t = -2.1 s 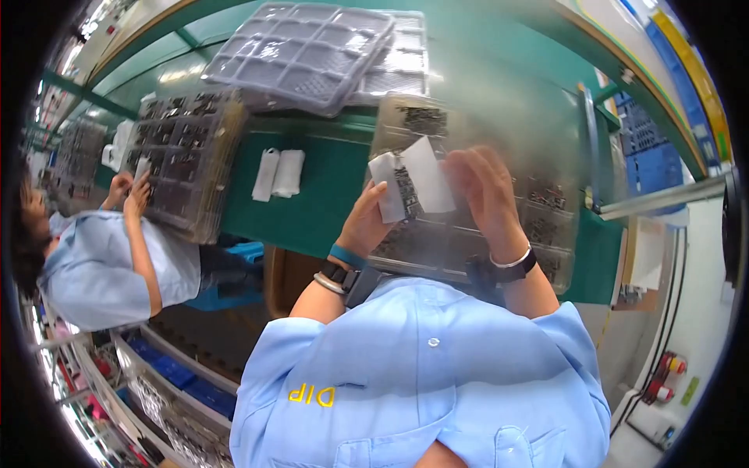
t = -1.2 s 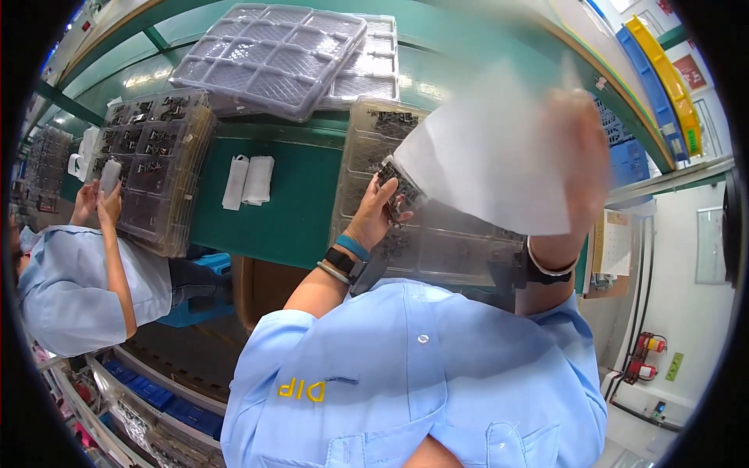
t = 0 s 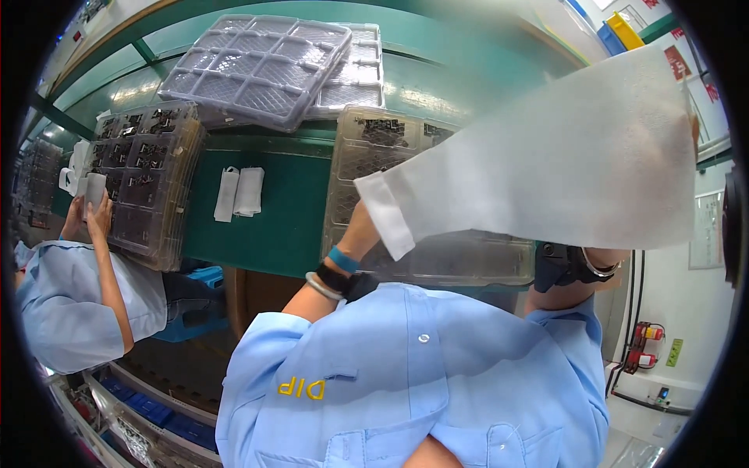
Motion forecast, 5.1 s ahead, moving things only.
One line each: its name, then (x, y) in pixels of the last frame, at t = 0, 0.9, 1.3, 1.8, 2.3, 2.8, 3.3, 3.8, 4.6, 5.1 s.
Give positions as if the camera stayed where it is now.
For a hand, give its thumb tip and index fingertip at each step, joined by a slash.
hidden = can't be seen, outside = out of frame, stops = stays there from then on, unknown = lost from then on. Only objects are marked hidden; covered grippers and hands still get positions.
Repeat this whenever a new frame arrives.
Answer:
white foam wrapping strip: (544, 170) (506, 215) (462, 250) (420, 274) (511, 237) (465, 224) (503, 225) (485, 215) (401, 212) (411, 226)
left hand: (392, 204)/(398, 190) (389, 235)/(395, 211) (427, 225)/(442, 216) (500, 228)/(525, 242) (464, 243)/(467, 222) (468, 237)/(477, 217) (459, 239)/(462, 214) (460, 230)/(469, 196) (405, 203)/(393, 172) (406, 217)/(409, 187)
right hand: (642, 166)/(645, 129) (627, 173)/(602, 173) (545, 163)/(524, 168) (472, 168)/(450, 192) (588, 189)/(578, 190) (525, 159)/(515, 182) (565, 178)/(553, 192) (511, 163)/(499, 193) (436, 187)/(424, 202) (445, 173)/(437, 188)

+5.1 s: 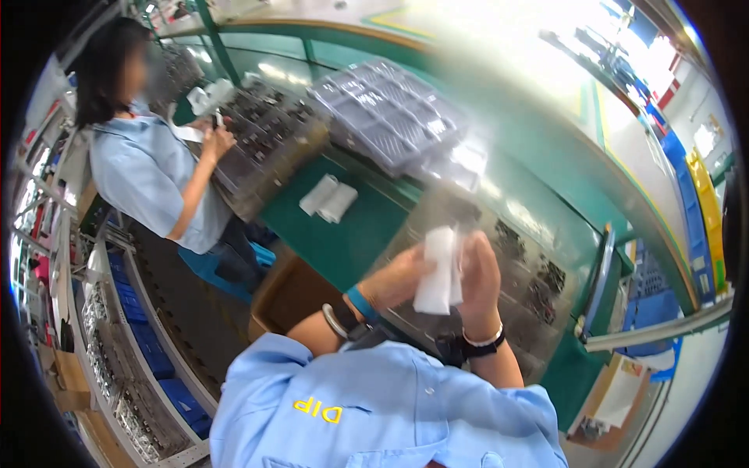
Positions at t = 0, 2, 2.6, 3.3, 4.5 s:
white foam wrapping strip: (439, 270) (524, 394) hidden hidden hidden
bunch of black circuit boards: (444, 256) (444, 256) (444, 256) (461, 266) (410, 273)
left hand: (438, 259)/(454, 245) (487, 322)/(490, 320) (400, 273)/(402, 268) (453, 273)/(465, 242) (406, 261)/(410, 247)
right hand: (482, 240)/(471, 249) (518, 407)/(514, 405) (553, 387)/(555, 381) (459, 281)/(467, 281) (506, 269)/(510, 260)

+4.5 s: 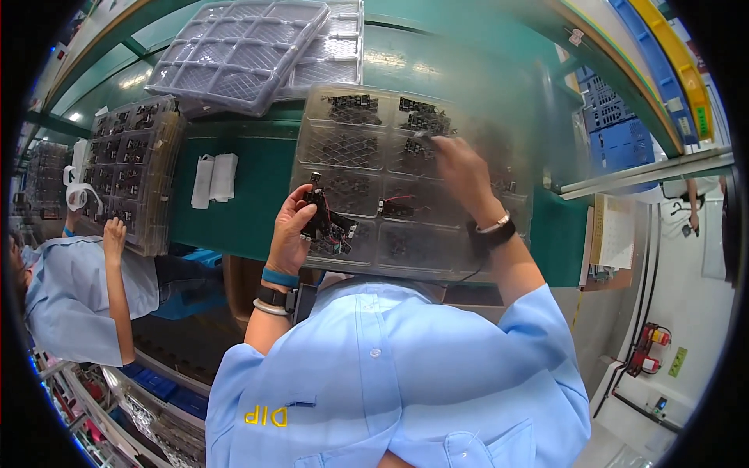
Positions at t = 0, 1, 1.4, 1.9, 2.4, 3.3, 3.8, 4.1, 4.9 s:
bunch of black circuit boards: (324, 219) (311, 228) (297, 226) (305, 206) (317, 218) (350, 216) (359, 227) (356, 229) (363, 219)
circuit board with silver strip: (398, 208) (395, 195) (342, 134) stops
small black circuit board: hidden hidden hidden hidden hidden (413, 188) (505, 201) (501, 180) (495, 210)
left hand: (314, 206)/(312, 186) (298, 216)/(298, 197) (287, 217)/(288, 198) (295, 200)/(296, 181) (312, 210)/(316, 198) (343, 206)/(346, 195) (350, 214)/(353, 204) (350, 219)/(353, 207) (348, 207)/(354, 196)
right hand: (436, 156)/(436, 143) (401, 204)/(400, 193) (353, 141)/(349, 127) (334, 203)/(337, 206) (363, 162)/(359, 148) (418, 193)/(415, 186) (510, 223)/(506, 214) (510, 206)/(511, 194) (503, 216)/(506, 212)

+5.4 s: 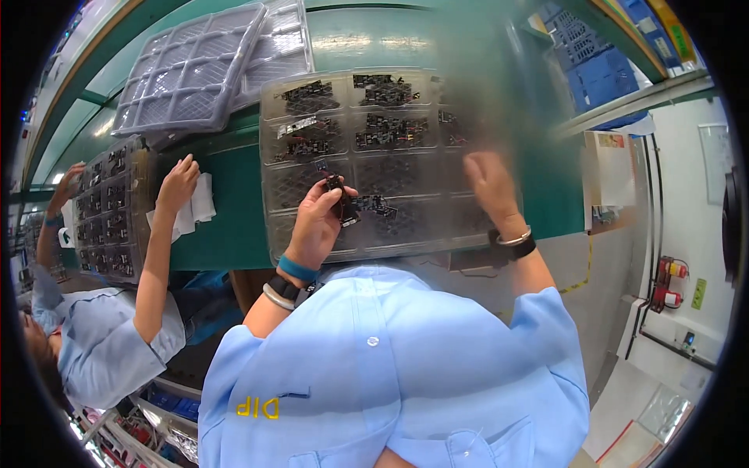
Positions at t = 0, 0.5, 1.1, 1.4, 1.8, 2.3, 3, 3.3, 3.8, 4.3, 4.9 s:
bunch of black circuit boards: (349, 202) (343, 189) (359, 201) (359, 208) (428, 167) hidden hidden hidden hidden hidden hidden
white foam wrapping strip: (199, 200) (199, 200) (199, 200) (199, 200) (199, 200) (194, 197) (202, 196) (257, 212) (338, 270) (320, 227) (310, 214)
left hand: (334, 191)/(337, 178) (328, 186)/(332, 176) (343, 195)/(351, 184) (346, 206)/(355, 189) (281, 205)/(284, 188) (205, 205)/(192, 194) (209, 211)/(197, 189) (228, 208)/(259, 190) (310, 217)/(348, 225) (318, 228)/(301, 188) (325, 217)/(301, 183)
right hand: (460, 166)/(463, 161) (459, 184)/(455, 181) (455, 178)/(452, 172) (382, 210)/(371, 208) (419, 173)/(415, 161) (415, 175)/(416, 163) (386, 203)/(380, 189) (323, 219)/(303, 198) (360, 244)/(336, 237) (347, 230)/(343, 214) (331, 209)/(325, 199)

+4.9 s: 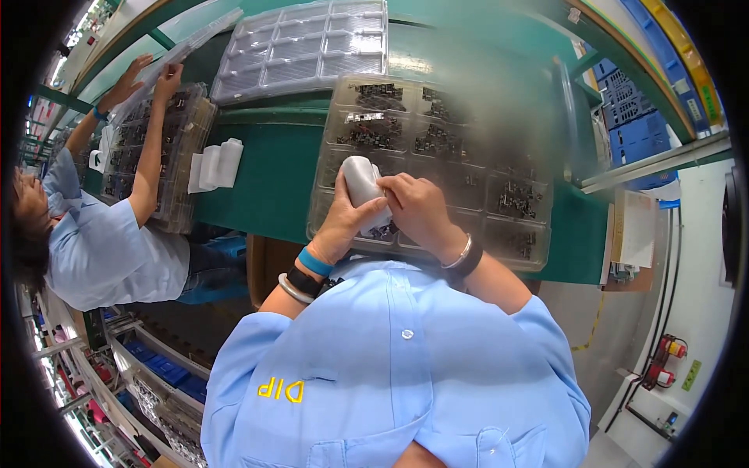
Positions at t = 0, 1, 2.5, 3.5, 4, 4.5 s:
white foam wrapping strip: (366, 191) (375, 208) (430, 146) (457, 136) (490, 162) (439, 146)
bunch of black circuit boards: hidden hidden (348, 175) (359, 188) (357, 193) (356, 201)
left hand: (381, 195)/(363, 164) (376, 224)/(371, 183) (366, 164)/(389, 159) (398, 176)/(412, 161) (401, 180)/(410, 173) (402, 194)/(410, 179)
right hand: (385, 193)/(383, 182) (397, 196)/(397, 192) (516, 98)/(489, 82) (405, 101)/(458, 26) (379, 44)/outside (531, 66)/outside

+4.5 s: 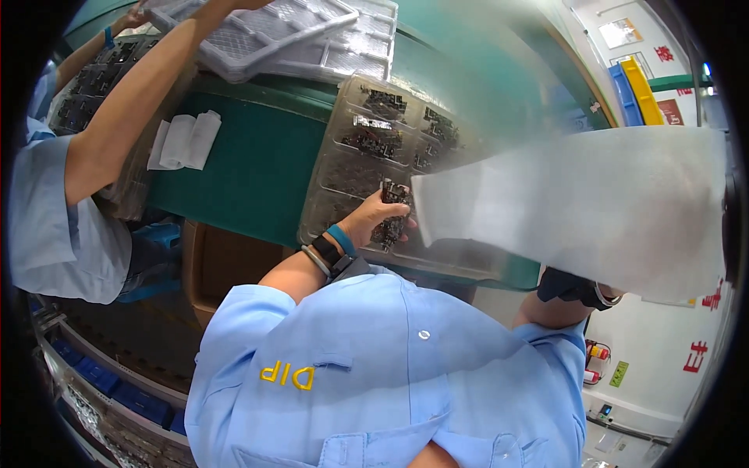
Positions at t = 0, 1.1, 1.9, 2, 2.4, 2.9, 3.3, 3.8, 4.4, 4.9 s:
white foam wrapping strip: (568, 208) (538, 214) (505, 207) (495, 208) (468, 175) (456, 146) (432, 168) (420, 182) (430, 182) (436, 170)
bunch of black circuit boards: (393, 213) (435, 255) stops
left hand: (411, 207)/(411, 192) (439, 223)/(451, 199) (416, 194)/(415, 169) (409, 186)/(407, 160) (359, 156)/(353, 129) (395, 162)/(387, 141) (375, 159)/(402, 157) (395, 188)/(404, 179) (410, 197)/(416, 186) (425, 210)/(427, 187)
right hand: (619, 183)/(652, 167) (593, 207)/(604, 191) (578, 211)/(579, 194) (578, 216)/(576, 201) (563, 213)/(558, 202) (441, 197)/(457, 167) (412, 202)/(414, 185) (416, 241)/(415, 230) (431, 237)/(439, 222) (437, 214)/(436, 204)

